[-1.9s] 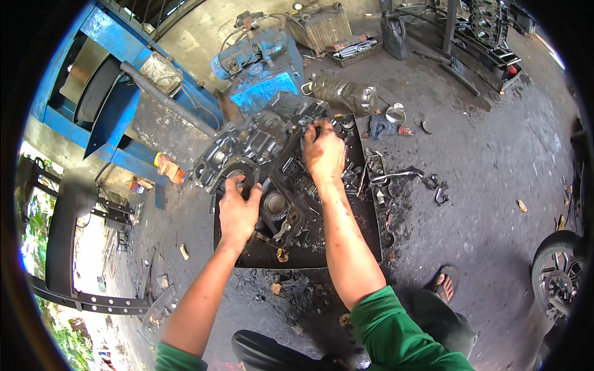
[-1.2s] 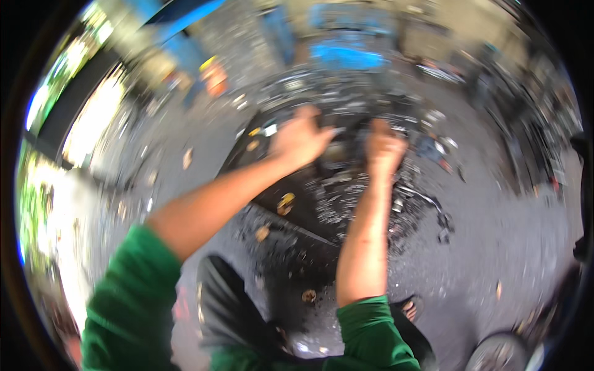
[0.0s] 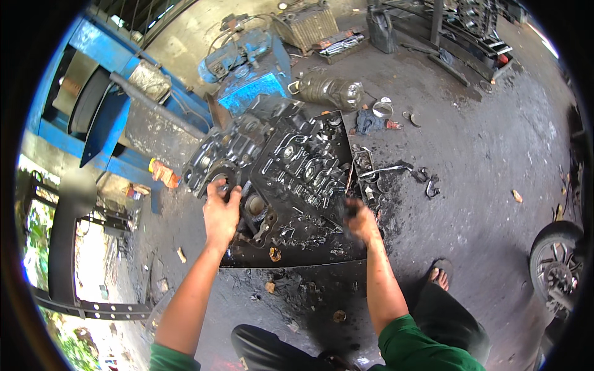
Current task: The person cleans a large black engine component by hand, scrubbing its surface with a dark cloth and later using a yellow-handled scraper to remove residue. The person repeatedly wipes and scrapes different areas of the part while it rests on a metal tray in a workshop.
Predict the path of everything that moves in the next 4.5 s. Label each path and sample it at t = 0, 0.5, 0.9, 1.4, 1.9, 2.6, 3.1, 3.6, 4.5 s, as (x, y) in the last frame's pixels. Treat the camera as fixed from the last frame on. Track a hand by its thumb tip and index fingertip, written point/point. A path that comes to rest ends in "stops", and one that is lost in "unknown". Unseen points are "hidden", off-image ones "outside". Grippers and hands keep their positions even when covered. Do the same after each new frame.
dark grey cloth: (349, 210) (300, 127) (313, 129) (302, 124) (312, 120) (313, 127) (309, 125) (328, 136) (322, 120)
right hand: (343, 214)/(347, 204) (296, 140)/(301, 122) (314, 145)/(315, 132) (293, 127)/(305, 121) (309, 140)/(302, 126) (308, 138)/(307, 135) (299, 140)/(304, 128) (324, 137)/(331, 130) (325, 109)/(326, 121)

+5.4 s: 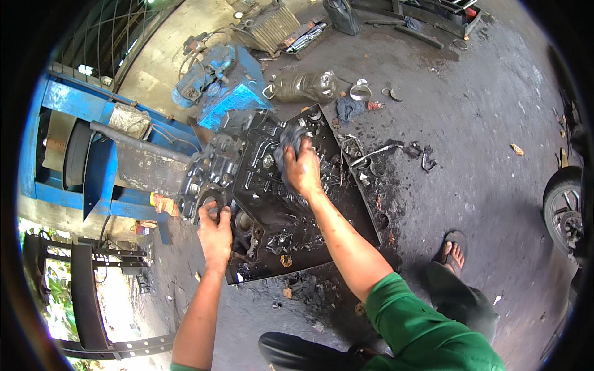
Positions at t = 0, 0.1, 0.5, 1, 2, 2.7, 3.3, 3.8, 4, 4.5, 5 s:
dark grey cloth: (291, 146) (294, 173) (347, 223) (345, 187) (296, 143) (297, 142) (291, 147) (288, 145) (289, 144) (288, 143) (303, 163)
left hand: (225, 209)/(213, 204) (225, 210)/(212, 205) (220, 209)/(210, 205) (219, 215)/(209, 209) (207, 224)/(196, 218) (209, 223)/(199, 219) (207, 224)/(197, 219) stops
right hand: (285, 149)/(301, 140) (294, 176)/(303, 160) (346, 234)/(343, 226) (341, 192)/(347, 181) (291, 150)/(296, 149) (305, 157)/(301, 152) (287, 157)/(289, 143) (297, 146)/(286, 139) (300, 141)/(294, 141) (288, 151)/(290, 140) (304, 176)/(306, 159)

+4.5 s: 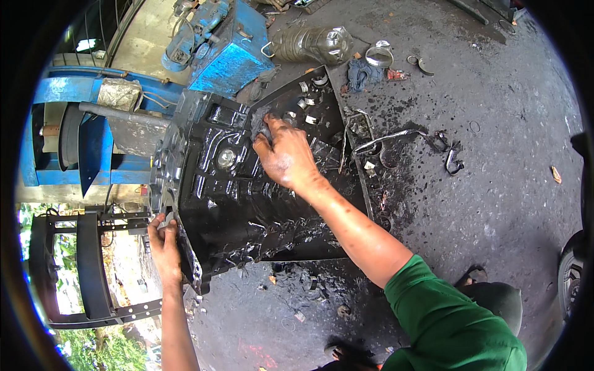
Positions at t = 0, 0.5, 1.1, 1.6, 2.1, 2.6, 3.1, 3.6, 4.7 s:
dark grey cloth: (263, 126) (277, 158) (252, 156) (249, 155) (248, 175) (331, 189) (327, 180) (295, 166) (340, 216)
right hand: (259, 140)/(267, 121) (276, 178)/(282, 151) (249, 159)/(251, 153) (247, 162)/(253, 150) (252, 188)/(250, 170) (328, 199)/(332, 188) (336, 192)/(334, 176) (293, 163)/(297, 157) (319, 196)/(330, 192)

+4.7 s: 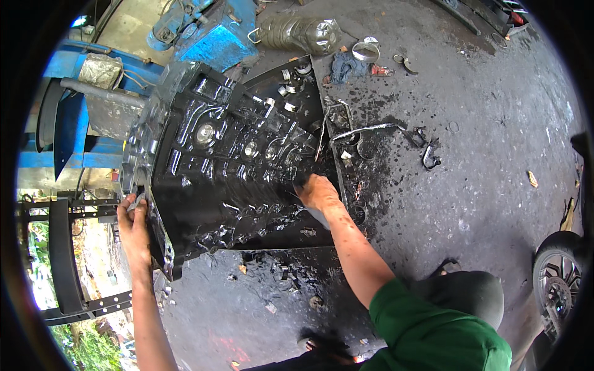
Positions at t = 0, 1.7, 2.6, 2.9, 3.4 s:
dark grey cloth: (314, 204) (317, 220) stops
left hand: (139, 201)/(134, 196) (145, 192)/(141, 186) (141, 197)/(142, 192) (134, 202)/(135, 199) (130, 202)/(131, 199)
right hand: (294, 183)/(304, 180) (292, 159)/(287, 143) (298, 162)/(292, 142) (298, 153)/(294, 146) (283, 149)/(285, 153)

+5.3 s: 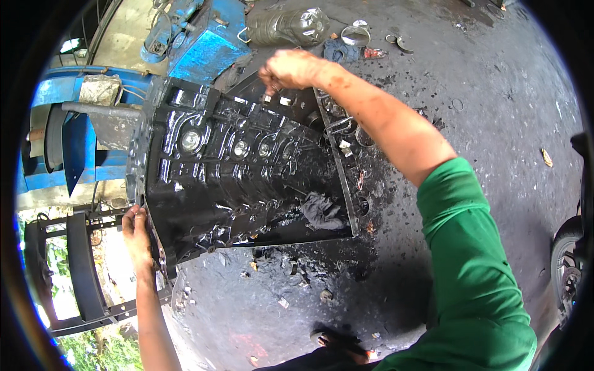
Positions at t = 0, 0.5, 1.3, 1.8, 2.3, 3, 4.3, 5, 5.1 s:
yellow-handled brush: hidden hidden (189, 186) (189, 186) (201, 198) (261, 256) (316, 178) (274, 243) (265, 241)
left hand: (138, 210)/(137, 207) (140, 202)/(141, 199) (220, 207)/(213, 206) (214, 175)/(200, 163) (215, 176)/(213, 172) (275, 235)/(276, 234) (146, 200)/(147, 194) (155, 194)/(157, 199) (156, 193)/(156, 197)
right hand: (271, 90)/(273, 85) (349, 143)/(355, 132) (145, 226)/(143, 207) (156, 224)/(152, 215) (158, 228)/(152, 222) (197, 238)/(189, 217) (316, 177)/(316, 172) (278, 247)/(277, 242) (273, 248)/(272, 243)

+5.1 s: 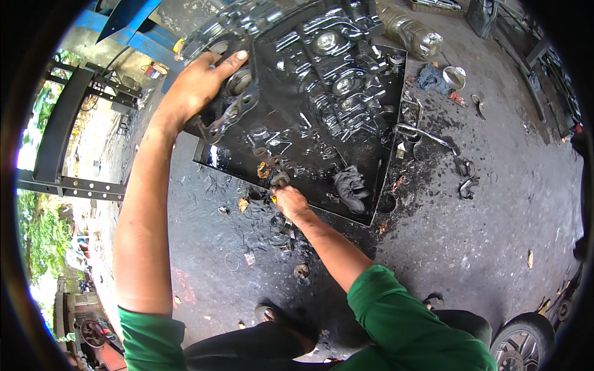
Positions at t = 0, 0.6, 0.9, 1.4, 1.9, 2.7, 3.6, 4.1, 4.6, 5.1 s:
yellow-handled brush: (278, 186) (376, 163) (407, 123) (399, 110) (409, 118) (401, 101) (402, 109) (386, 112) (413, 102) (407, 99)
left hand: (244, 56)/(221, 68) (235, 58)/(219, 66) (221, 62)/(214, 67) (215, 63)/(214, 68) (209, 62)/(212, 68) (223, 61)/(213, 64) (220, 61)/(212, 67) (219, 61)/(208, 65) (214, 61)/(208, 65) (221, 59)/(209, 64)
right hand: (274, 198)/(274, 193) (368, 157)/(373, 163) (394, 121)/(394, 121) (379, 107)/(381, 107) (392, 114)/(390, 112) (379, 97)/(382, 93) (379, 105)/(378, 103) (363, 104)/(363, 104) (379, 89)/(383, 89) (372, 94)/(373, 88)

